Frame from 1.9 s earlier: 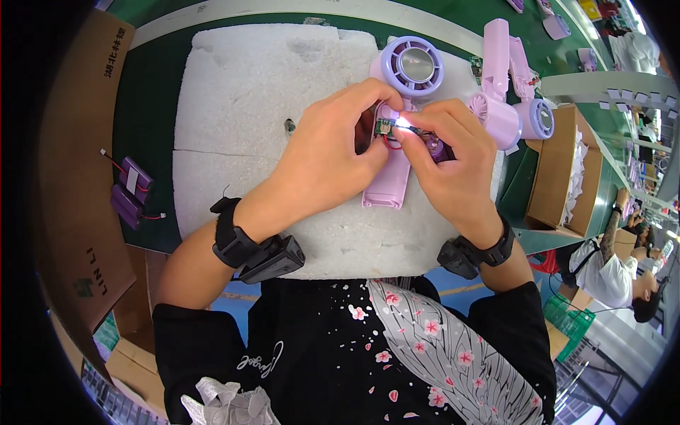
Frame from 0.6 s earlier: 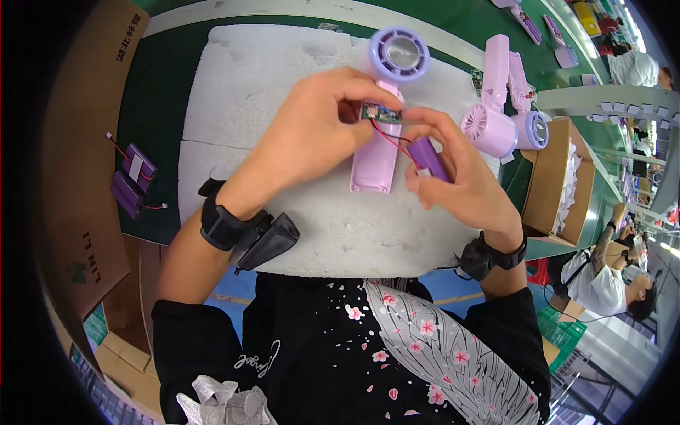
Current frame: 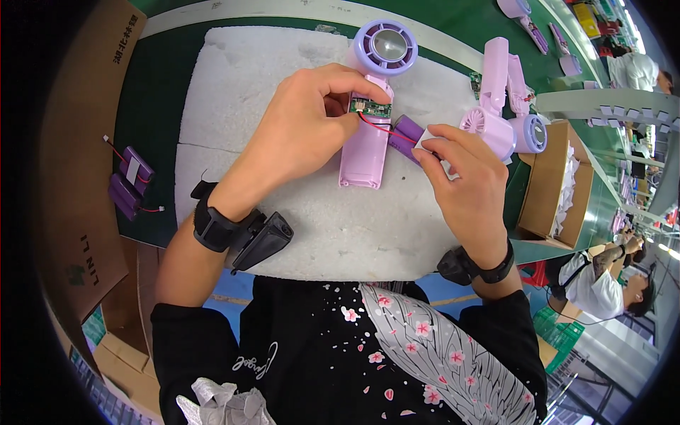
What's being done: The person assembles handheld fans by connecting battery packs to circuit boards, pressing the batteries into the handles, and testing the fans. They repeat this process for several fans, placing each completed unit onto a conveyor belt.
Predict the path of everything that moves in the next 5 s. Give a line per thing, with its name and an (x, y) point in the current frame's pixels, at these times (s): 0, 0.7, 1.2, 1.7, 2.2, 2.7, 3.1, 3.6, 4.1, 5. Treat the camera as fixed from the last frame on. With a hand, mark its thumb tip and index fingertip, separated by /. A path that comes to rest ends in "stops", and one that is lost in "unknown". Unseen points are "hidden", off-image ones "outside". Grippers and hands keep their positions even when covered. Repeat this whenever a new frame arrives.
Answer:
pink and lavender handheld fan: (373, 101) (379, 103) (381, 100) (367, 86) (369, 81) stops
purple battery pack: (412, 140) (416, 139) (415, 137) (411, 138) (410, 126) (418, 168) (428, 164) (420, 168) (389, 156) (378, 145)
left hand: (345, 121)/(376, 103) (351, 124)/(382, 105) (358, 119)/(386, 101) (348, 106)/(376, 85) (351, 103)/(375, 80) (359, 108)/(382, 84) (359, 111)/(379, 84) (365, 109)/(381, 84) (366, 104)/(382, 84) (358, 102)/(389, 83)
right hand: (423, 154)/(429, 142) (424, 153)/(427, 146) (426, 151)/(430, 147) (444, 140)/(449, 131) (411, 137)/(413, 90) (402, 170)/(399, 99) (420, 165)/(404, 101) (421, 212)/(405, 117) (387, 193)/(388, 117) (384, 181)/(384, 137)

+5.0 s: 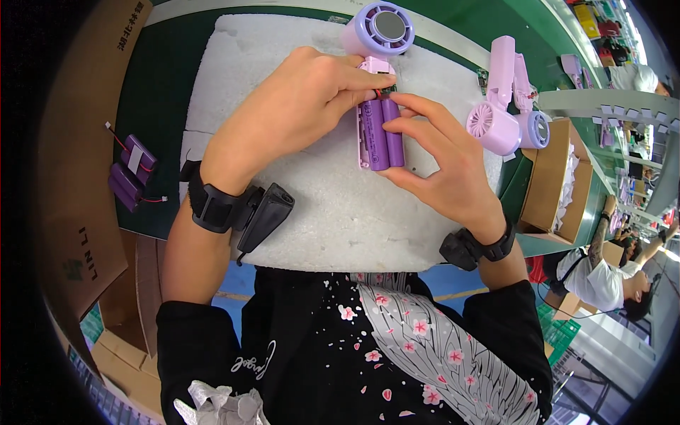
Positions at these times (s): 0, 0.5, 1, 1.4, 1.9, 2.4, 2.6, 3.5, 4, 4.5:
pink and lavender handheld fan: (377, 74) (378, 73) (379, 70) (382, 70) (379, 66) (377, 63) (377, 64) (394, 93) outside outside
purple battery pack: (381, 134) (380, 131) (383, 130) (392, 131) (384, 122) (377, 121) (375, 118) (386, 148) outside outside
left hand: (363, 91)/(393, 74) (367, 88)/(391, 73) (369, 89)/(391, 73) (370, 91)/(389, 75) (367, 84)/(388, 67) (357, 94)/(379, 69) (358, 111)/(382, 72) (374, 141)/(398, 96) (363, 85)/(370, 53) (364, 58)/(364, 50)
right hand: (387, 170)/(388, 126) (387, 165)/(397, 139) (388, 162)/(410, 144) (397, 163)/(427, 140) (386, 158)/(420, 142) (375, 159)/(403, 124) (367, 157)/(390, 97) (394, 143)/(395, 118) (410, 87)/(432, 46) outside

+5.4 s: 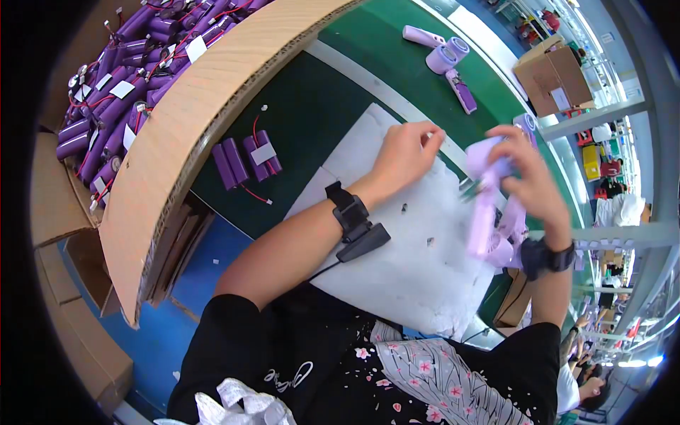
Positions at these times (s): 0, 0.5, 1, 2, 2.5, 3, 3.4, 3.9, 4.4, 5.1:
pink and lavender handheld fan: (487, 191) (440, 212) (440, 212) (436, 205) (444, 209) (445, 208) (446, 207) (445, 208) (441, 207) (435, 208)
purple battery pack: (262, 154) (250, 149) (435, 159) (443, 242) (448, 237) (443, 238) (443, 238) (459, 245) (465, 237) (445, 242)
left hand: (440, 135)/(437, 134) (239, 108)/(232, 86) (381, 155)/(380, 143) (411, 218)/(439, 196) (416, 221)/(434, 210) (409, 208)/(424, 211) (420, 216)/(433, 214) (415, 218)/(426, 213) (426, 217)/(430, 212) (429, 210)/(421, 214)
right hand: (505, 179)/(486, 152) (451, 249)/(444, 223) (446, 229)/(466, 209) (432, 228)/(447, 222) (432, 224)/(445, 214) (432, 229)/(442, 216) (433, 229)/(444, 215) (438, 227)/(451, 217) (450, 219)/(457, 212) (432, 225)/(436, 229)

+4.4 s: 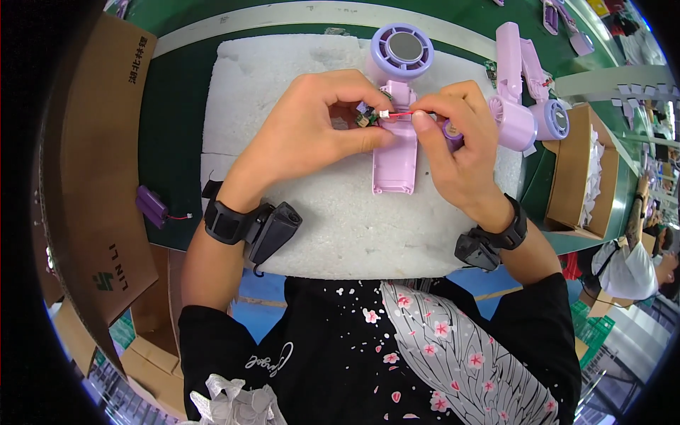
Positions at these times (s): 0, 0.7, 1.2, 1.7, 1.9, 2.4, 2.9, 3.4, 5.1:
purple battery pack: (453, 134) (432, 147) (432, 138) (428, 137) (431, 136) (434, 139) (434, 140) (429, 136) (435, 126)
left hand: (377, 131)/(381, 121) (379, 119)/(375, 127) (382, 116)/(374, 124) (360, 140)/(375, 110) (360, 141)/(372, 112) (369, 135)/(366, 109) (370, 137)/(374, 106) (367, 129)/(391, 98) (375, 128)/(389, 97)
right hand: (414, 119)/(418, 105) (397, 134)/(407, 136) (394, 131)/(393, 123) (391, 135)/(392, 126) (393, 134)/(395, 127) (396, 128)/(400, 125) (396, 131)/(400, 128) (400, 125)/(405, 97) (398, 117)/(406, 96)

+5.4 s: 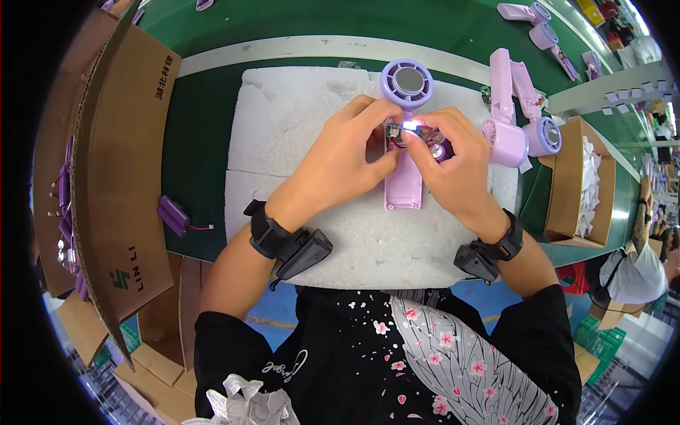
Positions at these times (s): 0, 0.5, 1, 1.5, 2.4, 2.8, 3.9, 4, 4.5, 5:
pink and lavender handheld fan: (405, 131) (405, 131) (404, 131) (404, 131) (404, 130) (407, 129) (386, 130) (388, 129) (393, 127) (399, 127)
purple battery pack: (440, 147) (441, 150) (439, 154) (439, 156) (436, 158) (444, 148) (431, 154) stops
left hand: (390, 152)/(397, 119) (395, 155)/(405, 123) (394, 155)/(400, 124) (392, 156)/(397, 126) (384, 141)/(402, 121) (383, 142)/(410, 128) (364, 153)/(391, 133) (366, 153)/(391, 132) (374, 148)/(397, 129) (373, 150)/(398, 131)
right hand: (409, 136)/(418, 123) (413, 139)/(419, 128) (412, 143)/(414, 127) (411, 143)/(412, 124) (412, 145)/(413, 128) (412, 144)/(425, 119) (432, 173)/(438, 153) (433, 172)/(438, 157) (440, 169)/(443, 161) (448, 164)/(449, 159)

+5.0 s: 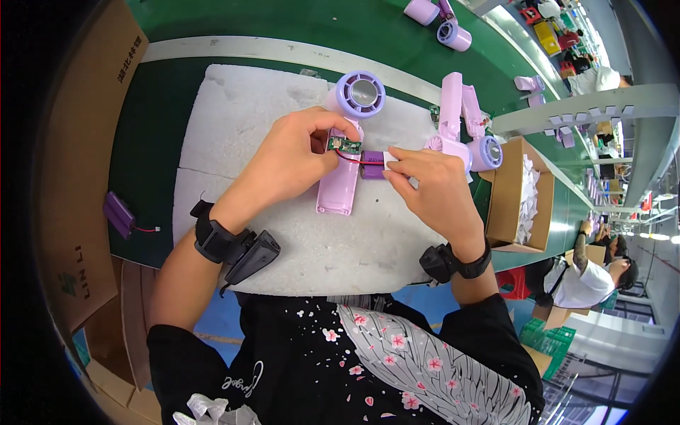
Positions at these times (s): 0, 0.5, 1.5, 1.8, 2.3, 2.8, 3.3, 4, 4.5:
pink and lavender handheld fan: (348, 138) (353, 138) (348, 129) (358, 131) (373, 132) (368, 138) (354, 122) (347, 127) (354, 125)
purple battery pack: (379, 165) (381, 167) (380, 170) (380, 170) (380, 170) (380, 170) (390, 165) (392, 192) (364, 186)
pink handheld fan: (422, 11) (422, 11) (422, 11) (422, 11) outside (162, 106) stops
left hand: (322, 159)/(348, 142) (332, 156)/(357, 141) (337, 148)/(353, 130) (341, 148)/(360, 130) (368, 148)/(382, 129) (361, 145)/(376, 127) (345, 139)/(363, 116) (346, 145)/(357, 127) (345, 146)/(364, 127)
right hand: (394, 175)/(395, 170) (401, 177)/(402, 174) (523, 79)/(534, 87) (472, 33)/(486, 32) outside (260, 92)/(245, 32) (381, 177)/(382, 134) (398, 237)/(375, 148) (370, 216)/(364, 157)

